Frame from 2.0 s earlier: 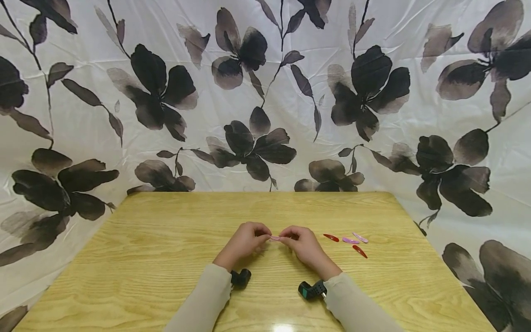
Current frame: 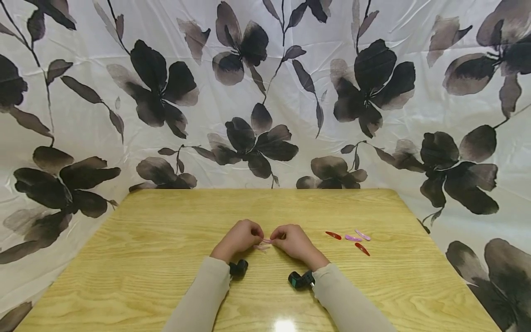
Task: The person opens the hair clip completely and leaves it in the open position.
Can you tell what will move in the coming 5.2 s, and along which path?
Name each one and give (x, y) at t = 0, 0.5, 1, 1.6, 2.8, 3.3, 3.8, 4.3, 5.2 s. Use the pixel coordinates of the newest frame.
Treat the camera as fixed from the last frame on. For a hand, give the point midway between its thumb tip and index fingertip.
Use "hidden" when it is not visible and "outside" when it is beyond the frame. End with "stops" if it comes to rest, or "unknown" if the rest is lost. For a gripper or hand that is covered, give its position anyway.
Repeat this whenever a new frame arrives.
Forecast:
left hand: (255, 238) (256, 235) (268, 231) (290, 232) (313, 230) stops
right hand: (263, 239) (265, 239) (278, 239) (297, 235) (324, 229) (328, 232) (329, 235) (330, 235) (325, 233)

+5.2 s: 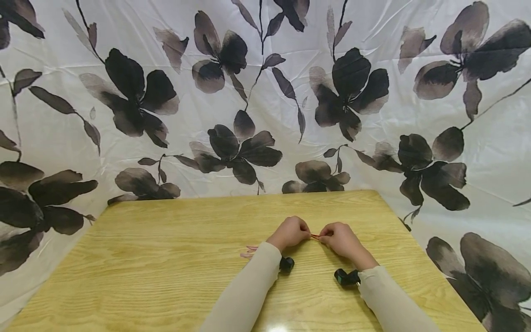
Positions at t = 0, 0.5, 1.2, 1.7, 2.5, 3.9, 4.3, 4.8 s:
red hair clip: (315, 236) (309, 230) (294, 230) (280, 235) (267, 239) stops
left hand: (302, 235) (297, 231) (282, 231) (268, 236) (254, 241) stops
right hand: (311, 236) (305, 230) (291, 229) (277, 234) (264, 238) stops

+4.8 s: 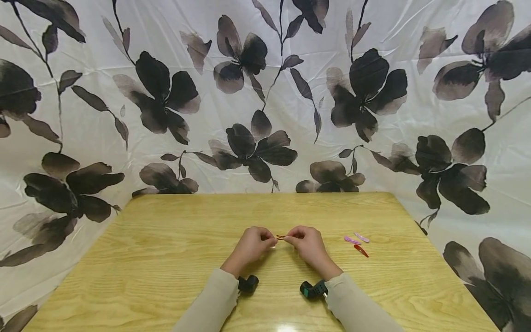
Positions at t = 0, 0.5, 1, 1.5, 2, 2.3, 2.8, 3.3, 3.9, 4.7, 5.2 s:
red hair clip: (280, 237) (279, 238) (278, 242) (278, 246) stops
left hand: (269, 241) (268, 241) (266, 243) (264, 247) (263, 249) (263, 249) (263, 249) (263, 249) (274, 244) (296, 241) (306, 238)
right hand: (278, 236) (277, 238) (276, 241) (275, 247) (275, 249) (275, 250) (274, 250) (274, 249) (286, 241) (304, 237) (315, 235)

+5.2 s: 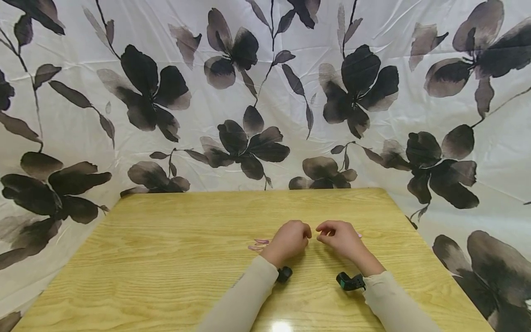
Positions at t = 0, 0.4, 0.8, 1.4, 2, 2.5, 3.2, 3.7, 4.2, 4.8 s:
red hair clip: (354, 246) (354, 246) (354, 246) (354, 246) (352, 245) (354, 247) (351, 248) (350, 248) (343, 243) (332, 238)
left hand: (299, 236) (309, 236) (318, 237) (328, 239) (338, 243) (341, 246) (336, 247) (333, 243) (328, 240) (317, 238)
right hand: (308, 232) (318, 231) (327, 230) (338, 233) (345, 242) (347, 248) (346, 249) (345, 250) (340, 246) (329, 238)

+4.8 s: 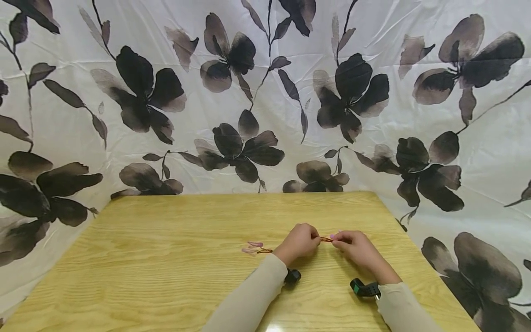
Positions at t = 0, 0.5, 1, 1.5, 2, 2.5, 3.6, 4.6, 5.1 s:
red hair clip: (326, 239) (314, 235) (303, 236) (291, 238) (281, 239) (275, 240) (275, 246) (268, 242) (260, 243)
left hand: (311, 239) (300, 236) (290, 239) (279, 240) (269, 239) (264, 241) (265, 245) (258, 242) (251, 241)
right hand: (323, 239) (311, 235) (300, 236) (288, 238) (278, 239) (273, 240) (273, 244) (265, 242) (255, 244)

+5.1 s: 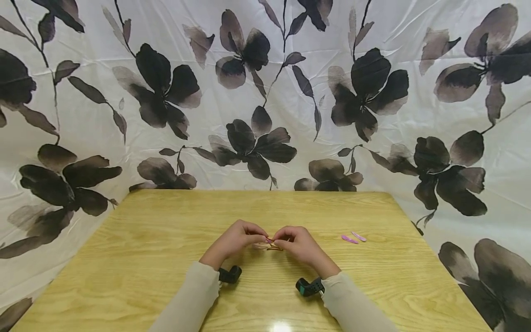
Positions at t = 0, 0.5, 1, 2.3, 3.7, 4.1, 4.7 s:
red hair clip: (270, 240) (264, 241) (260, 247) (260, 255) (262, 254) (262, 254) hidden
left hand: (261, 237) (254, 236) (248, 242) (248, 251) (258, 244) (276, 241) (298, 239)
right hand: (265, 240) (260, 242) (257, 246) (258, 254) (271, 246) (286, 242) (304, 239)

